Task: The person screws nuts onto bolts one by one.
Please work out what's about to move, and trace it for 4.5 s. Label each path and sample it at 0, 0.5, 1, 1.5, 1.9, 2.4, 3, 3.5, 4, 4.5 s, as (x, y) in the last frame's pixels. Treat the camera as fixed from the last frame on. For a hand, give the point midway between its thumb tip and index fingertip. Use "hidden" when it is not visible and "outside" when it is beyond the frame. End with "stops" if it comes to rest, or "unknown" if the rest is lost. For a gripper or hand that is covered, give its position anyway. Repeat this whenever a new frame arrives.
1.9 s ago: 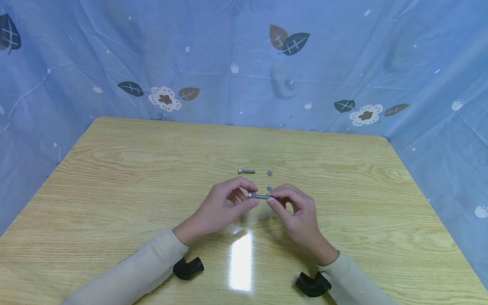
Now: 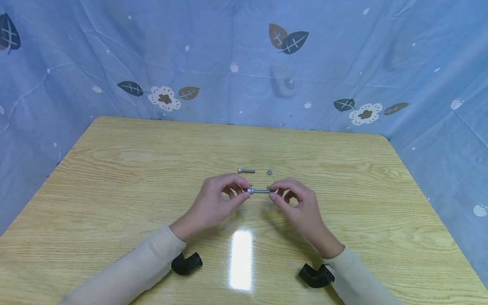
left hand: (251, 194) (252, 195) (249, 197) (250, 198) (249, 198) (250, 197) (242, 185) (244, 187) (246, 188) (252, 185)

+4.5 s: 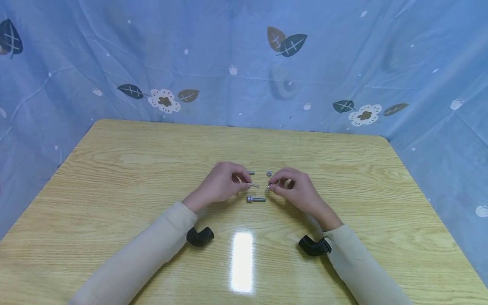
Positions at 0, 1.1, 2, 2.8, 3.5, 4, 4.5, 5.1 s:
thin silver bolt: (252, 185) (262, 180) stops
left hand: (252, 186) (260, 182) (260, 181) stops

